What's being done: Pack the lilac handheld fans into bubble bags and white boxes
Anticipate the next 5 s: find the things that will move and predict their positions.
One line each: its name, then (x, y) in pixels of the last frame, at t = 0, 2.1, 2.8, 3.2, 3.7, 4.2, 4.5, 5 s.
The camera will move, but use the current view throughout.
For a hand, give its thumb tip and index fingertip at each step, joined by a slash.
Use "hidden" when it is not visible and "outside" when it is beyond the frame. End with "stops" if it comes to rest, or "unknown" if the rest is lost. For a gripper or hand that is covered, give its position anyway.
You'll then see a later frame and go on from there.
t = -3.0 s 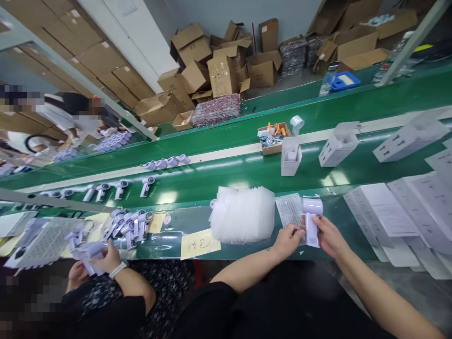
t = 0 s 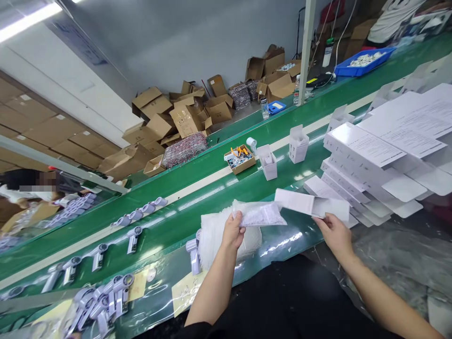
white box: (309, 203) (260, 167) stops
lilac handheld fan: (194, 254) (191, 256) (285, 222) (304, 233) (301, 240) (305, 253) (305, 259) (296, 241)
bubble bag: hidden hidden (246, 218) (251, 216) (264, 216) (272, 213) (282, 214) (284, 214)
left hand: (242, 211)/(242, 213) (195, 266)/(192, 266) (263, 247)/(261, 238) (259, 240)/(257, 242) (268, 225)/(269, 225) (280, 239)/(284, 239) (286, 245)/(288, 247) (272, 229)/(274, 227)
right hand: (314, 216)/(319, 216) (256, 207)/(259, 204) (273, 222)/(277, 218) (294, 228)/(297, 224) (296, 234)/(289, 224) (293, 243)/(289, 234) (288, 244)/(287, 239) (290, 233)/(294, 229)

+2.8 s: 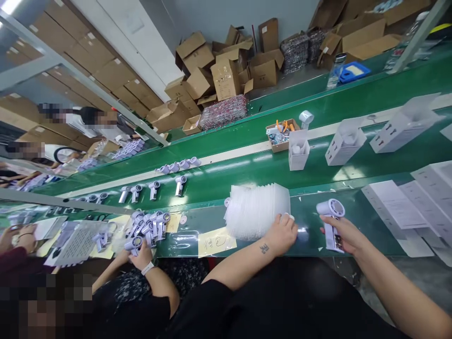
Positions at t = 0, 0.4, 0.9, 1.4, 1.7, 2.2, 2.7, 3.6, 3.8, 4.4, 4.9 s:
white box: (392, 207) (392, 207) (392, 207) (392, 207) (392, 207) (392, 207) (392, 207) (388, 207) (356, 216) (310, 198) (309, 198)
lilac handheld fan: (331, 222) (363, 241) (375, 256) (375, 276) (372, 282) (361, 256) (359, 251) (348, 232) (320, 215) (316, 195) (335, 191)
bubble bag: (282, 202) (285, 201) (305, 207) (324, 209) (338, 215) (337, 214) (335, 232) (336, 230) (312, 213) (304, 193) (319, 190)
left hand: (297, 238)/(296, 228) (289, 227)/(286, 228) (308, 218)/(308, 217) (329, 241)/(332, 242) (337, 252)/(335, 252) (315, 225)/(318, 224) (330, 234)/(328, 233) (326, 219)/(317, 218) (298, 202)/(292, 205) (287, 192)/(279, 193) (306, 184)/(297, 181)
right hand: (318, 218)/(322, 215) (344, 233)/(346, 228) (355, 244)/(341, 228) (345, 252)/(339, 238) (338, 251)/(335, 242) (342, 239)/(347, 235) (348, 238)/(352, 240) (389, 225)/(400, 230) (370, 228)/(377, 228) (319, 214)/(323, 196) (321, 212)/(322, 196)

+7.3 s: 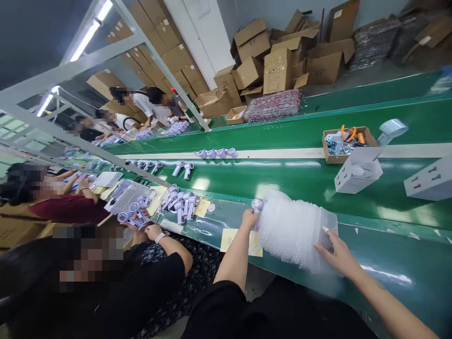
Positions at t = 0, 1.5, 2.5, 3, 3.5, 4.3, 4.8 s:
white box: hidden hidden hidden hidden hidden outside (425, 256)
lilac handheld fan: (256, 208) (444, 335) (450, 336) outside outside (385, 234) (412, 235)
bubble bag: (326, 235) (385, 251) (447, 260) (413, 278) outside (421, 250) (448, 249)
left hand: (260, 217)/(258, 215) (400, 277)/(389, 274) (389, 277)/(393, 276) (444, 318)/outside outside (398, 221)/(377, 219) (412, 222)/(394, 226)
right hand: (318, 245)/(321, 230) (447, 325)/(423, 298) outside outside outside unknown

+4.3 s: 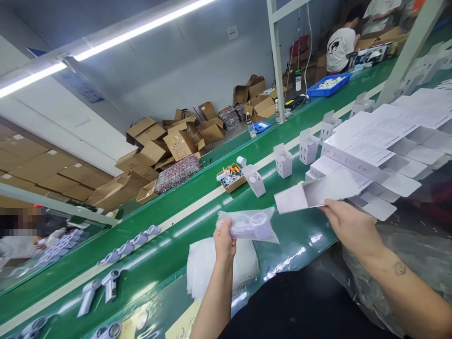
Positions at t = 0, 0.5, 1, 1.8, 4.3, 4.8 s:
white box: (314, 193) (277, 221) (268, 223) (275, 226) (251, 187) (251, 187)
lilac handheld fan: (249, 225) (257, 216) (261, 218) (274, 217) hidden hidden
bubble bag: (249, 225) (256, 216) (260, 217) (273, 216) hidden hidden
left hand: (231, 219)/(231, 222) (239, 214)/(239, 220) (244, 212)/(247, 216) (281, 225)/(277, 218) unknown
right hand: (322, 209)/(320, 205) (279, 234)/(279, 222) (272, 232)/(274, 218) (279, 231)/(278, 214) (187, 251)/(195, 241) (191, 280)/(192, 271)

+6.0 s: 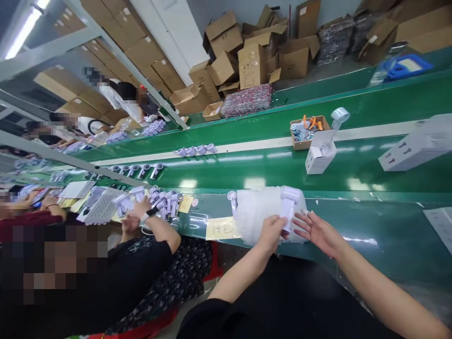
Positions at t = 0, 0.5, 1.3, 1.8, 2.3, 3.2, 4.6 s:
lilac handheld fan: (287, 209) (384, 250) (379, 266) (399, 283) (383, 267) (427, 304) (352, 203)
bubble bag: hidden (303, 210) (344, 203) (344, 206) (374, 213) (417, 292) (342, 199)
left hand: (284, 216)/(285, 225) (306, 235)/(305, 235) (343, 235)/(343, 239) (360, 257)/(364, 259) (351, 241)/(345, 239) (405, 293)/(377, 275) (326, 181)/(321, 179)
right hand: (309, 213)/(303, 213) (375, 244)/(371, 237) (364, 247)/(354, 232) (377, 252)/(371, 237) (370, 249)/(375, 250) (438, 306)/(446, 311) (409, 239)/(398, 239)

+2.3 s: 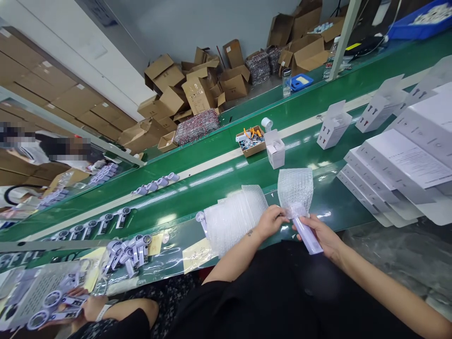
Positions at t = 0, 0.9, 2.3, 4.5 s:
white box: hidden hidden (308, 184) (261, 159)
lilac handheld fan: (304, 229) (324, 242) (271, 190) hidden
bubble bag: (295, 191) (324, 237) (267, 189) hidden
left hand: (289, 219)/(286, 219) (316, 241)/(304, 237) (250, 180)/(251, 179) (198, 226)/(203, 230)
right hand: (298, 219)/(303, 219) (335, 241)/(340, 242) (314, 202)/(312, 205) (253, 184)/(255, 181)

